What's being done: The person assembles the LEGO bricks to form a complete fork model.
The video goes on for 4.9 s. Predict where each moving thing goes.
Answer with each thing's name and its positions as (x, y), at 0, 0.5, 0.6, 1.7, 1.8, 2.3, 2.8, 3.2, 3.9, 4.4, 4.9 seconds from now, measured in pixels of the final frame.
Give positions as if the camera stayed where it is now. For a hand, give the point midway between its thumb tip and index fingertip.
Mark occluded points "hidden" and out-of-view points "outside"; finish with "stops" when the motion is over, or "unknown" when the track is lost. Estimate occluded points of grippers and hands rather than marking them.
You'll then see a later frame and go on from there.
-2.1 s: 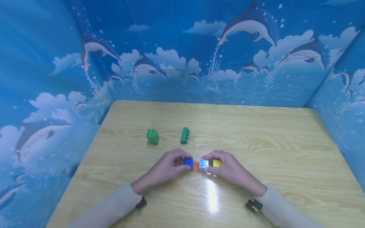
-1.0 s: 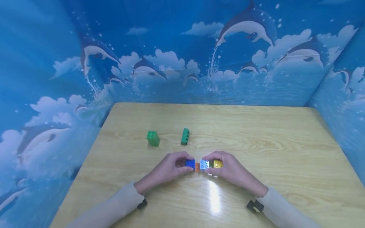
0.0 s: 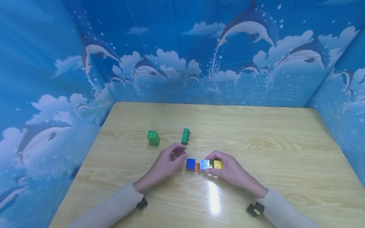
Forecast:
dark green 2x4 brick: (185, 136) (185, 136) (185, 136) (190, 138) (191, 139) (193, 141) (200, 146) (203, 150) stops
left hand: (186, 152) (185, 139) (185, 138) (185, 139) (185, 139) (189, 140) (194, 146) (197, 150) (196, 150) (191, 158) (190, 167)
right hand: (205, 167) (205, 167) (205, 167) (205, 167) (205, 167) (205, 167) (205, 167) (205, 166) (205, 166) (214, 166) (219, 168)

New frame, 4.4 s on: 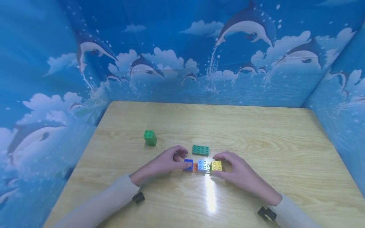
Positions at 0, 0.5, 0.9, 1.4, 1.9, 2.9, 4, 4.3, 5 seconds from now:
dark blue square brick: (188, 165) (189, 165) (189, 163) (189, 153) (189, 143) (188, 146) stops
orange and lime plate assembly with light blue and yellow bricks: (202, 166) (203, 167) (203, 165) (203, 155) (203, 146) stops
left hand: (189, 159) (187, 167) (187, 166) (187, 155) (187, 145) (190, 147) (200, 147) (200, 147) (189, 144)
right hand: (212, 166) (217, 169) (217, 169) (217, 158) (216, 148) (212, 147) (202, 147) stops

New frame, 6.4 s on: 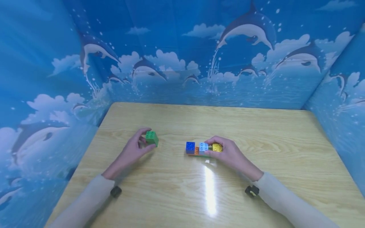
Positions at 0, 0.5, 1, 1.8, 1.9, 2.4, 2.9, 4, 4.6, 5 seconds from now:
tall green square brick: (152, 139) (152, 139) (155, 142) (172, 153) (175, 156) (189, 162) (203, 167) (206, 167) stops
left hand: (152, 137) (152, 141) (155, 146) (172, 157) (175, 158) (189, 165) (201, 170) (203, 170) (184, 149) (188, 148)
right hand: (204, 149) (204, 149) (204, 149) (205, 149) (205, 149) (205, 149) (204, 149) (205, 148) (218, 141) (217, 149)

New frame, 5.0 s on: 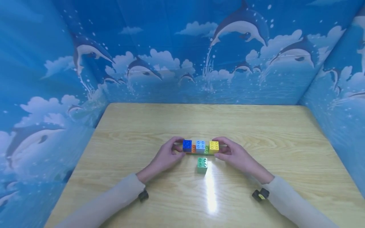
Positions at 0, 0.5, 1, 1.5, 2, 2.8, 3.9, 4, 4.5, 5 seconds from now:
dark blue square brick: (187, 146) (188, 144) (188, 139) (187, 148) (187, 151) (186, 155) (187, 156) (186, 156) (190, 145) (192, 143)
orange and lime plate assembly with light blue and yellow bricks: (201, 147) (202, 146) (204, 141) (203, 149) (203, 153) (203, 156) (204, 157) (204, 157) (207, 148) (207, 146)
dark green 2x4 brick: (201, 154) (201, 153) (203, 151) (202, 159) (202, 163) (202, 166) (203, 166) (203, 166) (206, 159) (206, 156)
tall green square brick: (202, 165) (202, 165) (202, 165) (202, 165) (202, 165) (202, 165) (201, 169) (201, 169) (205, 172) (206, 172)
left hand: (184, 147) (187, 147) (187, 141) (186, 148) (186, 152) (185, 157) (185, 157) (186, 156) (189, 147) (190, 145)
right hand: (213, 147) (215, 146) (218, 141) (219, 147) (219, 151) (219, 157) (220, 160) (220, 159) (224, 148) (223, 146)

